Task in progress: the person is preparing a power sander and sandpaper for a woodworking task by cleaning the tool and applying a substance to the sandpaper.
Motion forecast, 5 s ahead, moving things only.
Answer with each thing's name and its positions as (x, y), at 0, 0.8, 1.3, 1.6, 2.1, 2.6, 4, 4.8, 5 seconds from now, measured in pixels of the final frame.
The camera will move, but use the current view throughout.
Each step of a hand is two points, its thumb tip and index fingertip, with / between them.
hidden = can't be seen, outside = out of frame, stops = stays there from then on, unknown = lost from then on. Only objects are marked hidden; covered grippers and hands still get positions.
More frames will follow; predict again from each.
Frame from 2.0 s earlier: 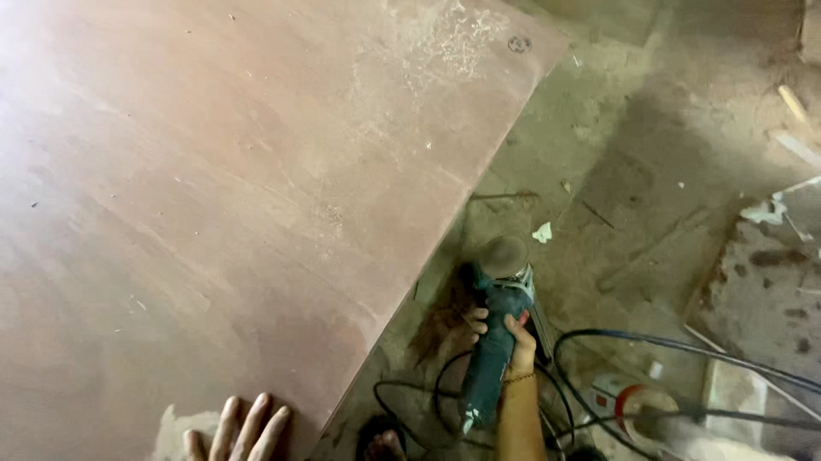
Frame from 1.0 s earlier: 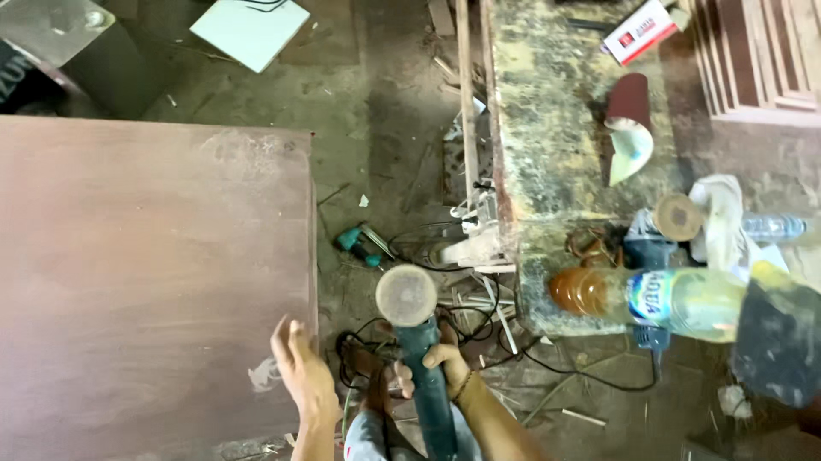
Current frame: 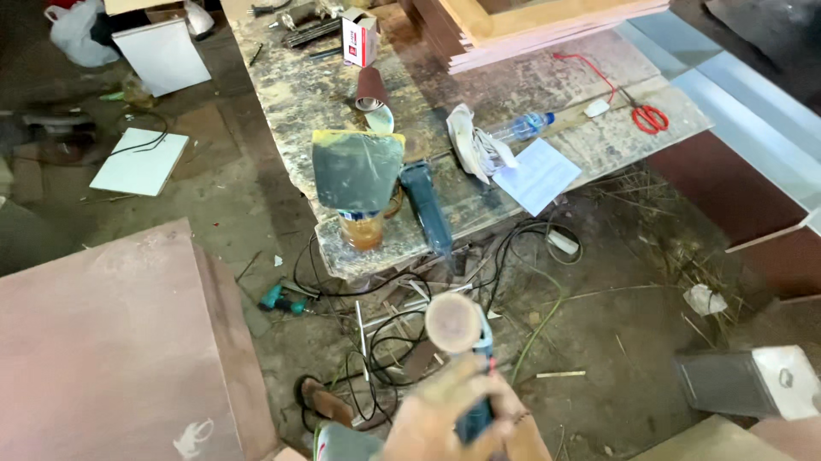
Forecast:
dark teal disc sander with grey-brown pad: (467, 365) (521, 244) (459, 184) (465, 171) (468, 174) (463, 181) (453, 169) (456, 158) (456, 158)
white cloth rag: (475, 143) (475, 143) (475, 143) (475, 129) (491, 115) (460, 98) (472, 113) stops
maroon sandpaper roll with green backing: (373, 100) (373, 100) (373, 100) (373, 100) (373, 100) (373, 100) (442, 87) (489, 129) (487, 128)
left hand: (505, 426)/(505, 390) (557, 304)/(507, 272) (498, 225)/(451, 215) (497, 207)/(451, 197) (502, 207)/(462, 197) (494, 212)/(456, 206) (480, 183)/(442, 184) (478, 156)/(475, 147) (472, 163)/(475, 156)
right hand: (485, 385)/(457, 403) (522, 245)/(496, 254) (464, 175)/(481, 190) (476, 149)/(492, 140) (490, 112)/(494, 94) (464, 109)/(465, 105) (467, 100)/(481, 108) (508, 155)/(520, 155) (500, 165)/(509, 139)

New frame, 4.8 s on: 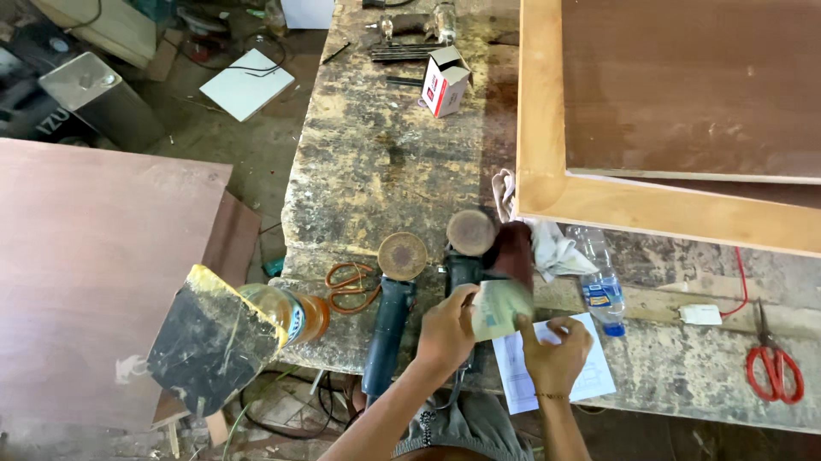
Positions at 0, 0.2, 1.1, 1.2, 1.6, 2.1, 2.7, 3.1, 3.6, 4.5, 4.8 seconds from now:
maroon sandpaper roll with green backing: (507, 279) (499, 283) (530, 294) (525, 292) (522, 297) (532, 292) (525, 304) (540, 307) (537, 304) (543, 306) (542, 294)
left hand: (472, 306)/(479, 289) (461, 308)/(472, 299) (470, 311)/(464, 322) (461, 301)/(448, 289) (466, 290)/(460, 301) (446, 288)/(448, 286) (472, 358)/(466, 354) (477, 353)/(483, 343) (488, 363)/(473, 371) (472, 293)/(485, 315) (506, 326)/(467, 319)
right hand: (520, 316)/(541, 320) (506, 319)/(539, 292) (528, 301)/(527, 303) (520, 301)/(514, 298) (521, 301)/(517, 299) (535, 293)/(534, 293) (521, 293)/(530, 292) (541, 292)/(545, 292) (530, 299)/(527, 289) (549, 281)/(530, 285) (539, 298)/(528, 303)

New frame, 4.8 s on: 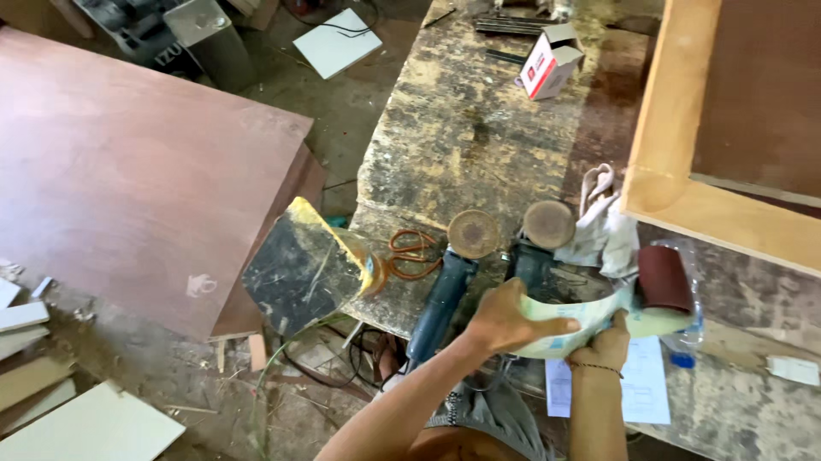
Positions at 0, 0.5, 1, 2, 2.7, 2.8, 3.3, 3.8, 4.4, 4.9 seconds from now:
maroon sandpaper roll with green backing: (616, 305) (569, 300) (562, 301) (584, 305) (599, 292) (601, 294) (585, 295) (601, 300) stops
small clear water bottle with blue cap: (684, 314) (684, 314) (684, 314) (635, 324) (675, 283) (683, 294) (610, 332) stops
large Aqua bottle of amber glue: (363, 266) (363, 266) (363, 266) (363, 266) (363, 266) (363, 266) (363, 266) hidden hidden (427, 272)
black scraper with yellow glue edge: (301, 269) (301, 269) (301, 269) (301, 269) (301, 269) (301, 269) (301, 269) (301, 269) (386, 259) (591, 333)
left hand: (573, 327)/(526, 312) (524, 292)/(508, 297) (503, 318)/(493, 307) (528, 294)/(526, 318) (498, 273)/(514, 291) (494, 279)/(504, 296) (489, 284)/(498, 299) (435, 328)/(428, 325) (408, 271)/(382, 241) (464, 321)/(460, 253)
right hand: (603, 309)/(589, 312) (602, 301)/(600, 316) (630, 320)/(677, 311) (626, 362)/(662, 323) (647, 300)/(701, 308) (651, 317)/(721, 325) (628, 329)/(719, 331) (492, 292)/(520, 266) (342, 293)/(374, 232) (620, 345)/(629, 409)

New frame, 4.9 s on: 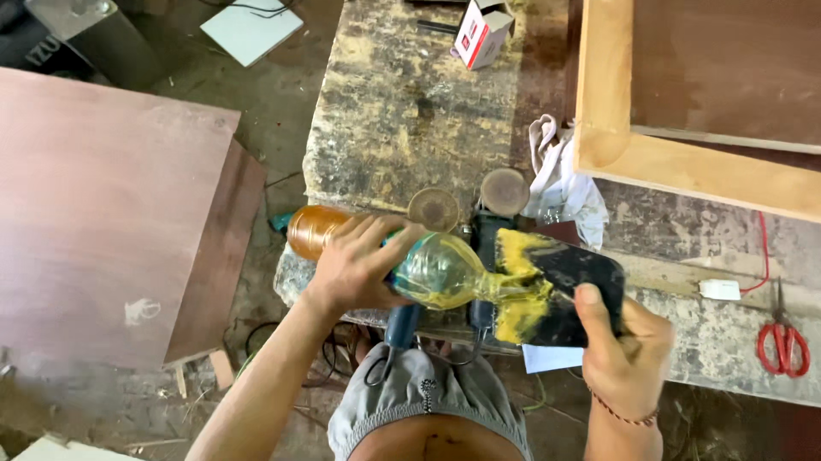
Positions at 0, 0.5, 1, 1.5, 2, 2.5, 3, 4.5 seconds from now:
large Aqua bottle of amber glue: (391, 256) (234, 221) (297, 190) (305, 137) (320, 114) (322, 113) (323, 113) (329, 173)
black scraper with yellow glue edge: (558, 289) (535, 282) (520, 277) (501, 287) (502, 286) (502, 286) (501, 286) (481, 229)
left hand: (435, 299)/(421, 232) (284, 254)/(252, 185) (354, 214)/(383, 166) (385, 185)/(402, 158) (402, 176)/(420, 151) (407, 177)/(419, 153) (408, 178)/(419, 153) (355, 208)/(380, 157)

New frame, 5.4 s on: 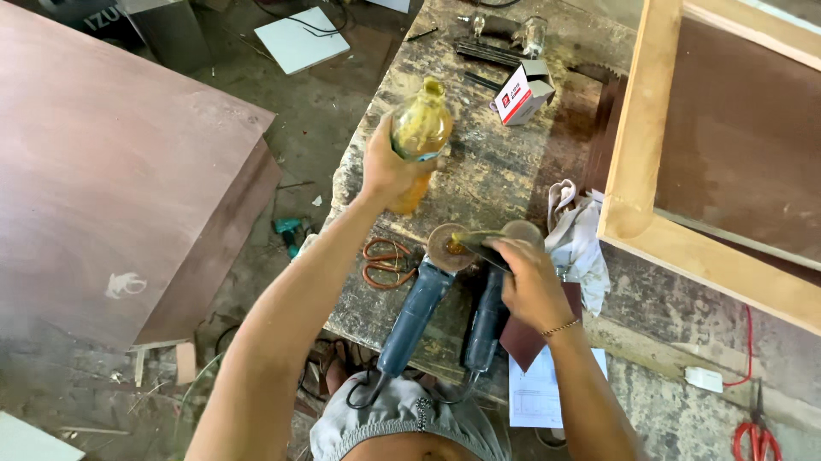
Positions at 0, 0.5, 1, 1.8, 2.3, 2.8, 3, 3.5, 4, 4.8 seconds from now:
black scraper with yellow glue edge: (482, 247) (468, 252) (457, 258) (473, 255) (473, 254) (461, 278) (478, 266) (467, 253) (462, 270) (554, 253)
left hand: (437, 160)/(406, 106) (426, 188)/(375, 150) (456, 266)/(468, 246) (462, 269)/(464, 246) (466, 264)/(465, 241) (463, 271)/(466, 251) (464, 270)/(467, 240) (462, 270)/(465, 250) (463, 265)/(469, 245) (430, 275)/(442, 241)
right hand: (506, 268)/(485, 245) (498, 269)/(475, 253) (476, 275)/(460, 251) (479, 266)/(472, 255) (482, 279)/(477, 261) (473, 302)/(469, 278) (482, 288)/(483, 278) (472, 280)/(473, 263) (475, 279)/(472, 263) (554, 258)/(549, 254)

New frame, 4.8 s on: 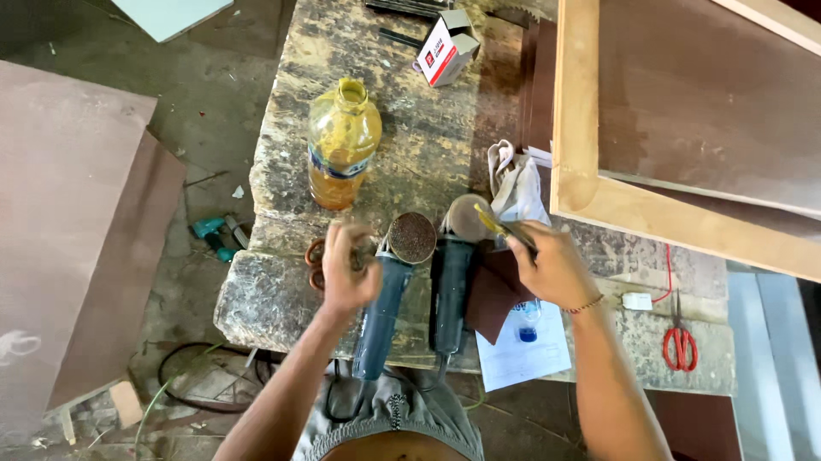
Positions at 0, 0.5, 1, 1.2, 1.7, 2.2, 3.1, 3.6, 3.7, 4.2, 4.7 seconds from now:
black scraper with yellow glue edge: (504, 230) (483, 215) (480, 231) (498, 249) (480, 213) (480, 217) (490, 248) (517, 238) (524, 234) (489, 202) (526, 234)
left hand: (381, 272)/(387, 235) (472, 258)/(453, 236) (466, 235)/(459, 209) (467, 236)/(461, 210) (468, 233)/(458, 210) (475, 228)/(456, 205) (474, 231)/(454, 210) (472, 232)/(456, 212) (471, 231)/(456, 210) (466, 231)/(459, 216) (464, 232)/(455, 215)
right hand: (506, 237)/(499, 232) (510, 230)/(491, 212) (506, 243)/(483, 228) (527, 257)/(503, 249) (510, 228)/(483, 211) (516, 238)/(484, 225) (517, 247)/(483, 240) (539, 242)/(505, 247) (550, 239)/(514, 238) (511, 220)/(476, 215) (561, 240)/(525, 235)

